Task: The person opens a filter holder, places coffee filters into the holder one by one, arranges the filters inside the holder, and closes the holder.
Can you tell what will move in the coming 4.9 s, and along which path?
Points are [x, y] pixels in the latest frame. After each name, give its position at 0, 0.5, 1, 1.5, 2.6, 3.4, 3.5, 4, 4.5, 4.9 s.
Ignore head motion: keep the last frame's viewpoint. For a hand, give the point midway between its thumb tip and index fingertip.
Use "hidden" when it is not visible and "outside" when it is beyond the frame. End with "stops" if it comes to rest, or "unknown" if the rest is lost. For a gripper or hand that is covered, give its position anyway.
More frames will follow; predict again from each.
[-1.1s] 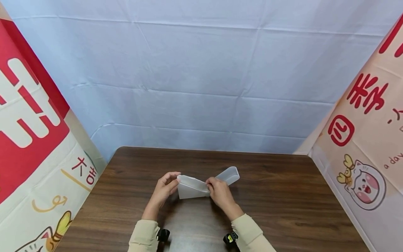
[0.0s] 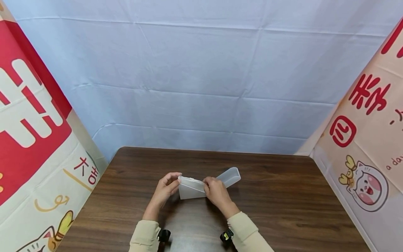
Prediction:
right hand: [209, 184] [207, 185] [208, 185] [215, 179] [234, 174] [237, 174] [238, 174] [238, 174] [234, 173] [223, 172]

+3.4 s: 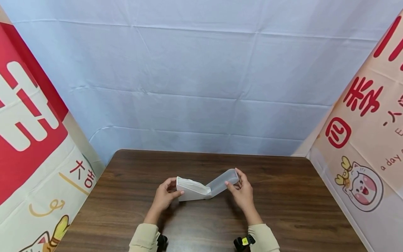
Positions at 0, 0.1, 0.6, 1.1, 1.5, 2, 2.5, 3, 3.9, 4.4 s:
right hand: [236, 175] [236, 176] [236, 176] [232, 174] [222, 174] [214, 176] [207, 179] [201, 181] [198, 185] [200, 184]

